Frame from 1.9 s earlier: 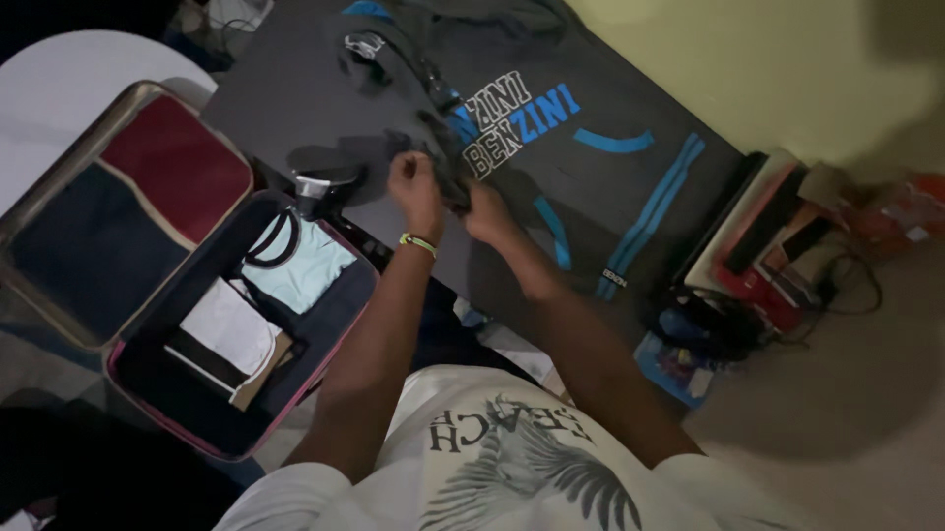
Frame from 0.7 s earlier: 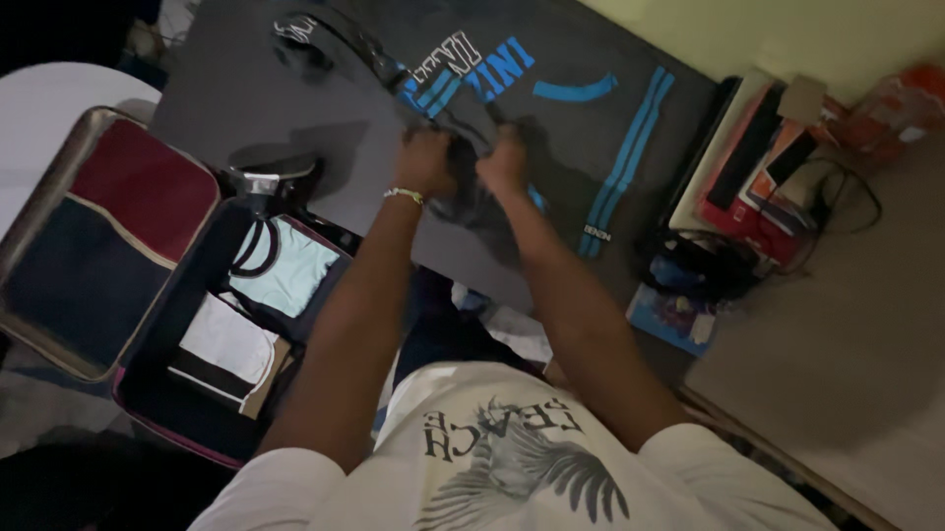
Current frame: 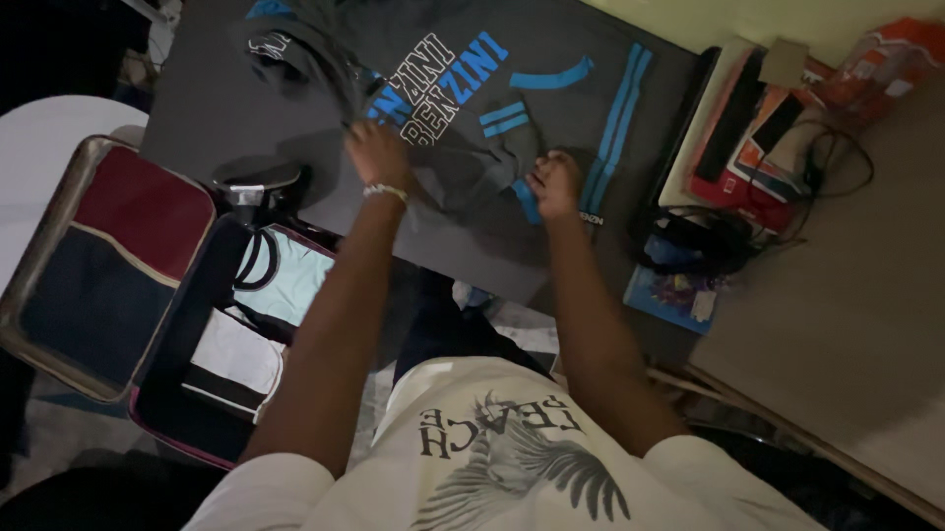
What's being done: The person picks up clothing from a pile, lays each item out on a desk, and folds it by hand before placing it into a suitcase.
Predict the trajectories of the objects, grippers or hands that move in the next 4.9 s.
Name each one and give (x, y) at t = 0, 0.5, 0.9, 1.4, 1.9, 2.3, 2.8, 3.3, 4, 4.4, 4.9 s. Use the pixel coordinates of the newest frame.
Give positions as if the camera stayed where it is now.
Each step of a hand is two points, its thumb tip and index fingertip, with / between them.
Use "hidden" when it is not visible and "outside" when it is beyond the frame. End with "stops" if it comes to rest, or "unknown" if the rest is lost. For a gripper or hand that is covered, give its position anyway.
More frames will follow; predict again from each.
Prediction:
gray hoodie with blue stripes: (475, 96) (473, 91) (474, 92) (477, 97) (474, 96) (478, 97) (479, 109) (472, 105) (458, 84) (465, 101) (466, 119)
left hand: (392, 138)/(380, 125) (499, 202)/(493, 183) (461, 176)/(442, 141) (457, 145)/(450, 134) (410, 183)/(390, 175) (472, 172)/(470, 139) (459, 182)/(433, 145) outside/(399, 13) (449, 45)/(445, 33) (459, 80)/(461, 70) (433, 20)/(434, 31)
right hand: (549, 159)/(552, 153) (521, 158)/(535, 141) (579, 201)/(581, 197) (560, 175)/(573, 158) (511, 191)/(542, 162) (479, 180)/(483, 149) (511, 184)/(543, 152) (520, 98)/(531, 89) outside (516, 10)/(525, 4) (566, 122)/(568, 121)

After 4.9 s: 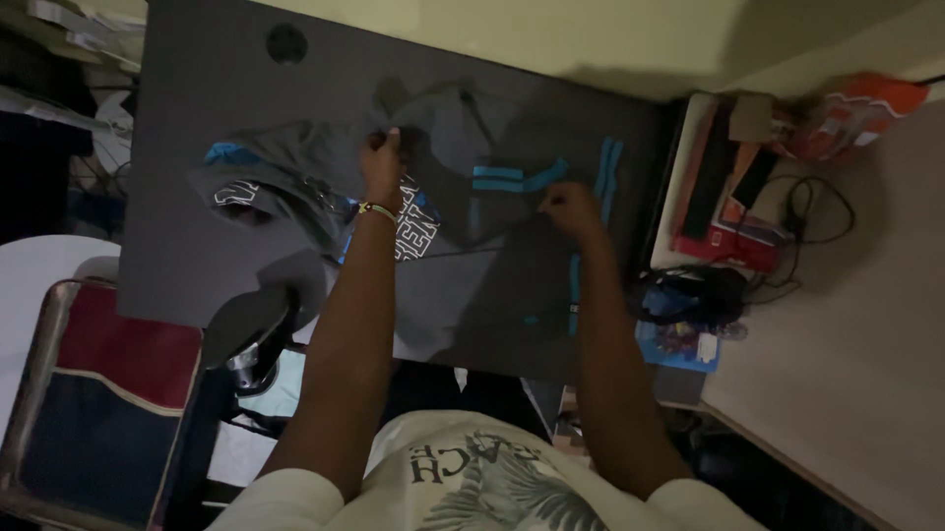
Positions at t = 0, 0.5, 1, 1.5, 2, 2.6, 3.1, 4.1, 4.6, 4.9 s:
gray hoodie with blue stripes: (446, 218) (446, 217) (445, 211) (453, 211) (453, 220) (453, 214) (452, 214) (446, 197) (457, 210) (460, 218)
left hand: (395, 130)/(397, 136) (379, 98)/(418, 101) (399, 121)/(396, 115) (476, 210)/(476, 211) (509, 261)/(507, 245) (506, 211)/(504, 205) (387, 109)/(390, 113) (463, 182)/(463, 183) (472, 208)/(466, 203) (441, 273)/(427, 268)
right hand: (546, 206)/(547, 205) (463, 150)/(485, 123) (491, 178)/(506, 151) (535, 244)/(541, 230) (521, 226)/(533, 217) (578, 188)/(585, 175) (506, 128)/(516, 123) (522, 153)/(546, 147) (545, 157)/(562, 140) (541, 223)/(561, 191)

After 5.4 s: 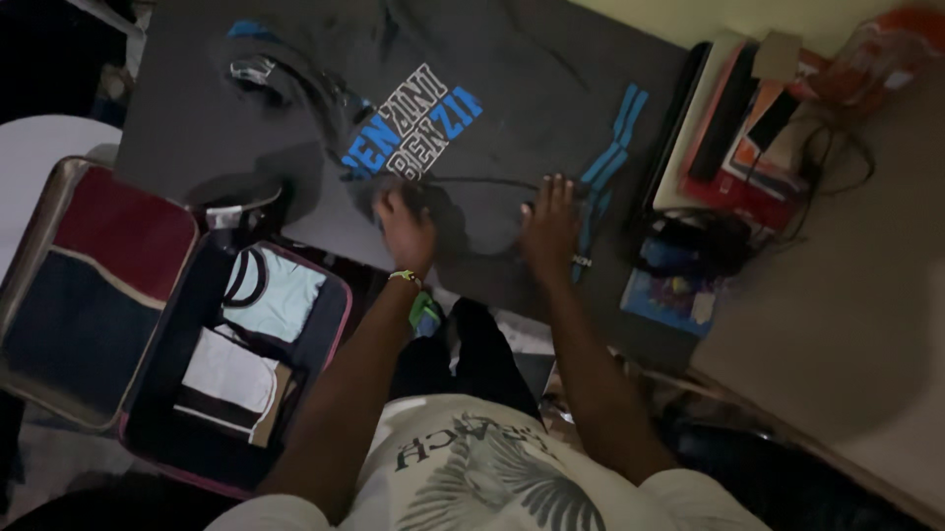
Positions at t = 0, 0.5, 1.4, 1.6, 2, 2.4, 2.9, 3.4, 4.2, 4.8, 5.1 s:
gray hoodie with blue stripes: (458, 133) (456, 149) (476, 160) (486, 139) (488, 113) (482, 96) (493, 92) (480, 106) (459, 129) (451, 131) (451, 124)
left hand: (425, 209)/(399, 184) (398, 229)/(362, 223) (407, 177)/(412, 174) (413, 138)/(419, 138) (448, 32)/(419, 15) (473, 34)/(459, 17) (511, 87)/(510, 49) (451, 64)/(438, 30) (482, 170)/(487, 135) (373, 139)/(346, 128) (320, 88)/(310, 93)
right hand: (524, 208)/(549, 180) (493, 274)/(521, 239) (565, 260)/(566, 240) (587, 234)/(597, 217) (621, 118)/(639, 122) (620, 93)/(633, 82) (532, 100)/(551, 69) (542, 150)/(581, 128) (505, 174)/(532, 145) (522, 195)/(552, 167) (447, 147)/(462, 114)

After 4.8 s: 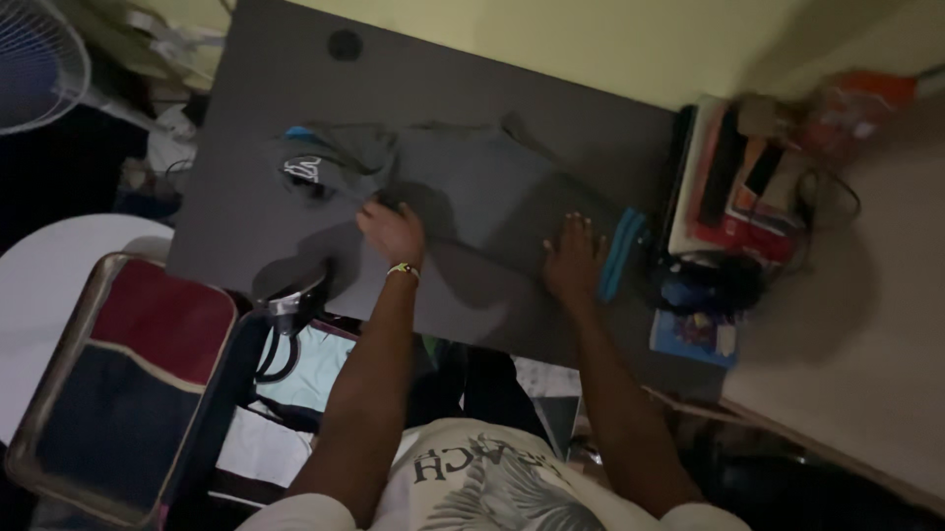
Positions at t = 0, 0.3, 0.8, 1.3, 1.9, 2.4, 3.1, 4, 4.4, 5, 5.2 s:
gray hoodie with blue stripes: (475, 195) (475, 188) (483, 190) (497, 189) (510, 203) (517, 203) (473, 165) (472, 167) (479, 172) (503, 168) (533, 154)
left hand: (405, 208)/(379, 201) (355, 169)/(343, 173) (311, 149)/(308, 150) (395, 196)/(393, 157) (467, 236)/(474, 219) (460, 184)/(454, 153) (410, 161)/(391, 133) (390, 198)/(384, 199) (412, 192)/(393, 189) (461, 183)/(435, 163) (515, 200)/(508, 166)
right hand: (547, 245)/(570, 217) (474, 209)/(486, 180) (402, 206)/(391, 175) (419, 185)/(414, 156) (498, 169)/(502, 159) (470, 185)/(476, 153) (420, 172)/(414, 142) (450, 173)/(465, 148) (480, 169)/(486, 151) (510, 157)/(495, 145) (512, 166)/(497, 157)

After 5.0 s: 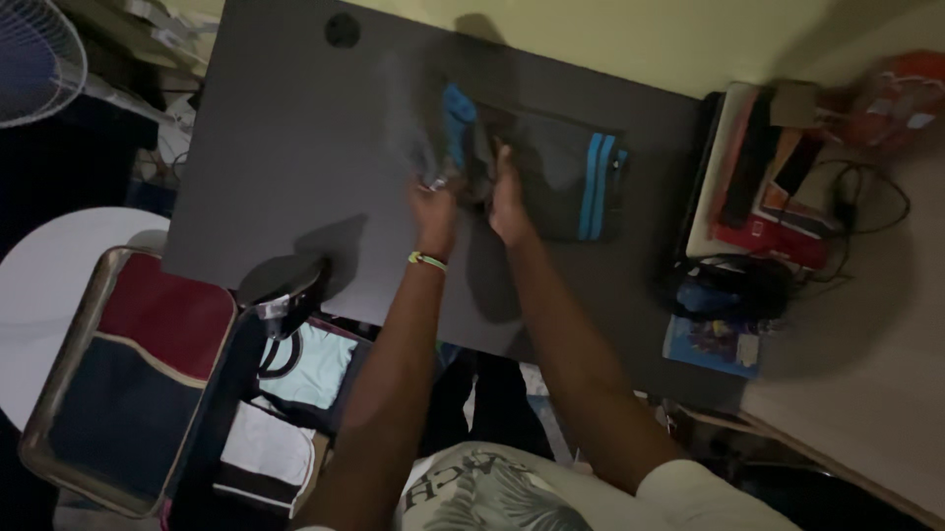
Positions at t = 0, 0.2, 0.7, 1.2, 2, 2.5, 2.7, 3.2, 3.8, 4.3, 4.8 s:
gray hoodie with blue stripes: (505, 162) (537, 147) (552, 159) (557, 178) (571, 170) (562, 163) (560, 167) (550, 197) (523, 250) (482, 262) (481, 285)
left hand: (459, 179)/(432, 156) (515, 199)/(507, 162) (554, 235)/(574, 184) (556, 237)/(594, 201) (571, 176)/(575, 138) (552, 138)/(534, 98) (545, 127)/(523, 89) (527, 168)/(506, 129) (472, 271)/(443, 248) (455, 297)/(454, 293) (480, 343)/(463, 321)
right hand: (514, 150)/(499, 137) (516, 159)/(501, 149) (574, 212)/(564, 208) (623, 208)/(624, 202) (570, 175)/(584, 142) (586, 169)/(624, 139) (585, 172)/(623, 141) (577, 195)/(609, 161) (556, 272)/(601, 263) (513, 305)/(521, 304) (526, 312)/(523, 309)

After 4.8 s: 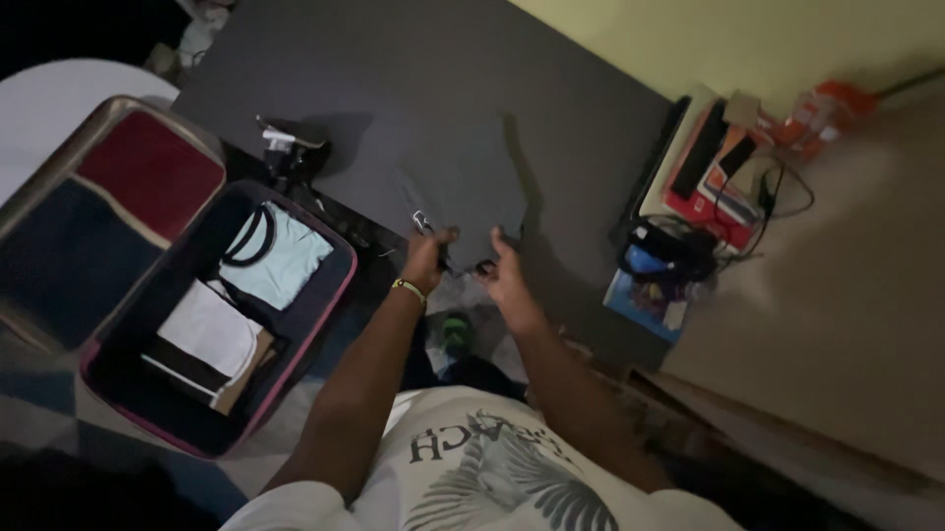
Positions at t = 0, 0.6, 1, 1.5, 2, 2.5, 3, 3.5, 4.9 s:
gray hoodie with blue stripes: (465, 195) (416, 249) (328, 313) (197, 365) (173, 358) (196, 349) (165, 355) (168, 353) (183, 364)
left hand: (454, 234)/(442, 218) (378, 285)/(385, 272) (308, 363)/(297, 332) (201, 426)/(173, 399) (178, 414)/(149, 397) (187, 397)/(159, 394) (163, 360)/(123, 363) (173, 375)/(136, 377) (171, 422)/(179, 415)
right hand: (498, 232)/(494, 241) (475, 230)/(442, 238) (369, 266)/(363, 274) (246, 360)/(249, 328) (228, 351)/(214, 328) (241, 352)/(241, 335) (222, 384)/(183, 344) (227, 381)/(195, 355) (182, 413)/(177, 406)

